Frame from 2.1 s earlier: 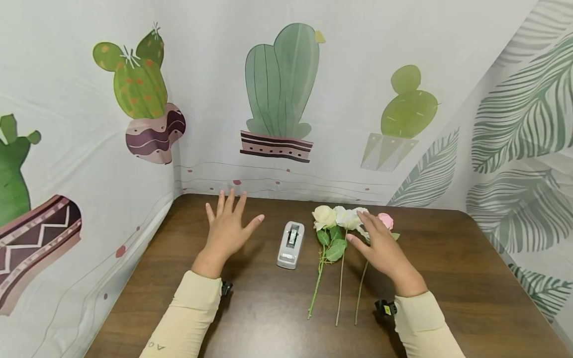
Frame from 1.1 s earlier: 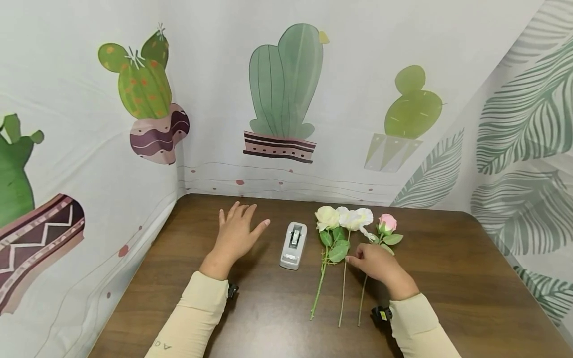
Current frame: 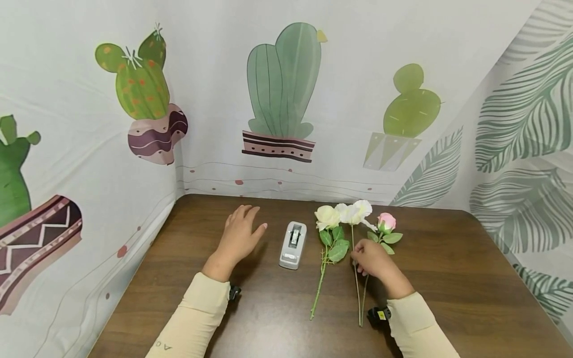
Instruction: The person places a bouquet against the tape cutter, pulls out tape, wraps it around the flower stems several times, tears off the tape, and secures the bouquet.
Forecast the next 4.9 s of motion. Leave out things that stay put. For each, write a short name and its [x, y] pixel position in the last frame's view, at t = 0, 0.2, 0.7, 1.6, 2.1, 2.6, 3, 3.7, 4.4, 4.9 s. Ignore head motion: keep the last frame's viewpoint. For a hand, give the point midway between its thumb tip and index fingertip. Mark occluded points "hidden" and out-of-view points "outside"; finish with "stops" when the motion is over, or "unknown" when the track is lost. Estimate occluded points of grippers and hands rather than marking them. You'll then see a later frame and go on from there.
white iris flower: [354, 215] [355, 210] [350, 196] [302, 201] [293, 209] [290, 208] [278, 202] [268, 195] [261, 194] [260, 194]
left hand: [257, 215] [257, 214] [264, 213] [299, 233] [301, 234] [297, 232] [290, 227] [277, 218] [273, 217] [273, 217]
right hand: [346, 254] [347, 250] [344, 243] [311, 255] [303, 262] [305, 261] [328, 246] [365, 253] [367, 260] [368, 259]

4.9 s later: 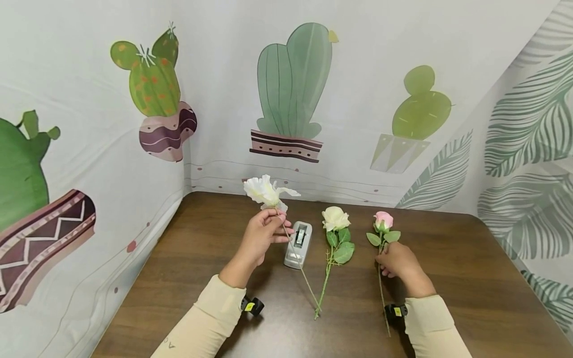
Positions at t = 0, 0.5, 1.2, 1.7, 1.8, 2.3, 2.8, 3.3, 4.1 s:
white iris flower: [268, 193] [268, 194] [272, 195] [277, 197] [279, 198] [289, 202] [295, 207] [290, 210] [296, 209]
pink rose: [383, 224] [380, 219] [368, 202] [352, 193] [349, 192] [329, 196] [320, 198] [312, 201] [320, 200]
left hand: [279, 216] [280, 218] [285, 221] [290, 224] [292, 225] [300, 231] [308, 237] [311, 242] [312, 245]
right hand: [374, 260] [374, 254] [363, 243] [349, 241] [346, 242] [328, 248] [319, 249] [313, 253] [313, 252]

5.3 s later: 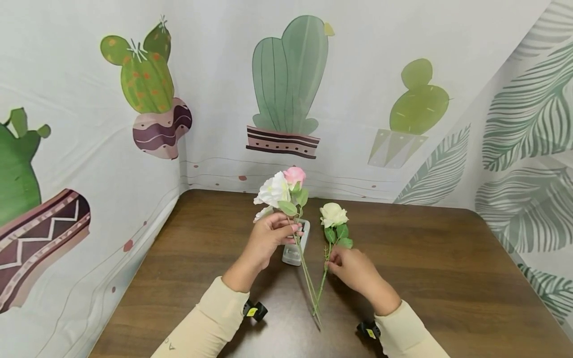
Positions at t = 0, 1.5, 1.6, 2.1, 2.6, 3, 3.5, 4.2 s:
white iris flower: [273, 193] [269, 194] [268, 195] [269, 196] [269, 198] [271, 200] [267, 203] [262, 207]
cream rose: [333, 219] [318, 218] [319, 217] [321, 199] [317, 181] [299, 184] [287, 189] [273, 190]
right hand: [323, 264] [333, 273] [333, 272] [331, 259] [327, 252] [315, 255] [307, 255] [303, 256]

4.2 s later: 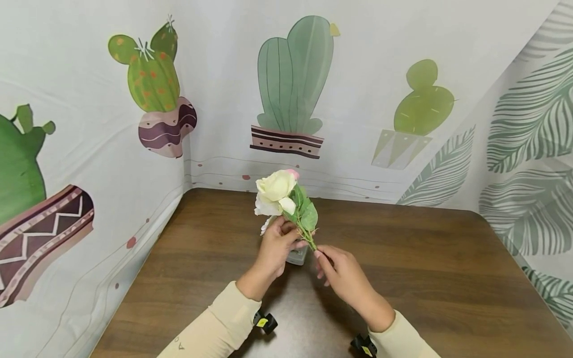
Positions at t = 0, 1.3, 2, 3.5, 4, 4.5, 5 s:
white iris flower: [266, 206] [266, 239] [263, 227] [253, 275] [251, 275] stops
pink rose: [293, 176] [257, 192] [232, 234] [223, 236] [223, 232] stops
cream rose: [278, 189] [246, 214] [227, 263] [215, 259] [218, 253] stops
left hand: [296, 221] [316, 244] [300, 260] [287, 261] [288, 256] [283, 260] [282, 260]
right hand: [307, 255] [308, 247] [299, 263] [298, 261] [299, 261] [296, 262] [295, 252]

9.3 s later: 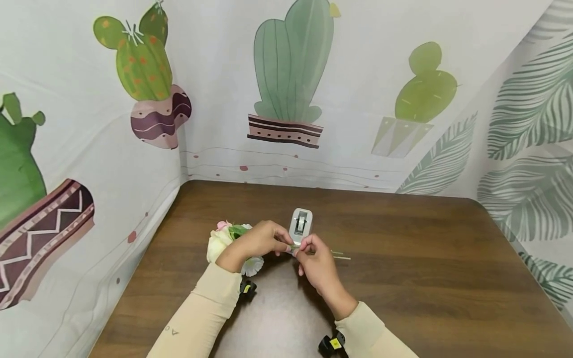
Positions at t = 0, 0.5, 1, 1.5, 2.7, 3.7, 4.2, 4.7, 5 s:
white iris flower: [252, 265] [253, 265] [253, 264] [253, 264] [255, 263] [257, 263] [256, 240] [254, 213] [255, 213]
left hand: [285, 247] [285, 246] [287, 244] [286, 244] [289, 239] [290, 237] [289, 239] [286, 240] [285, 241]
right hand: [291, 249] [292, 252] [292, 252] [294, 252] [295, 239] [296, 235] [297, 239] [296, 243] [295, 244]

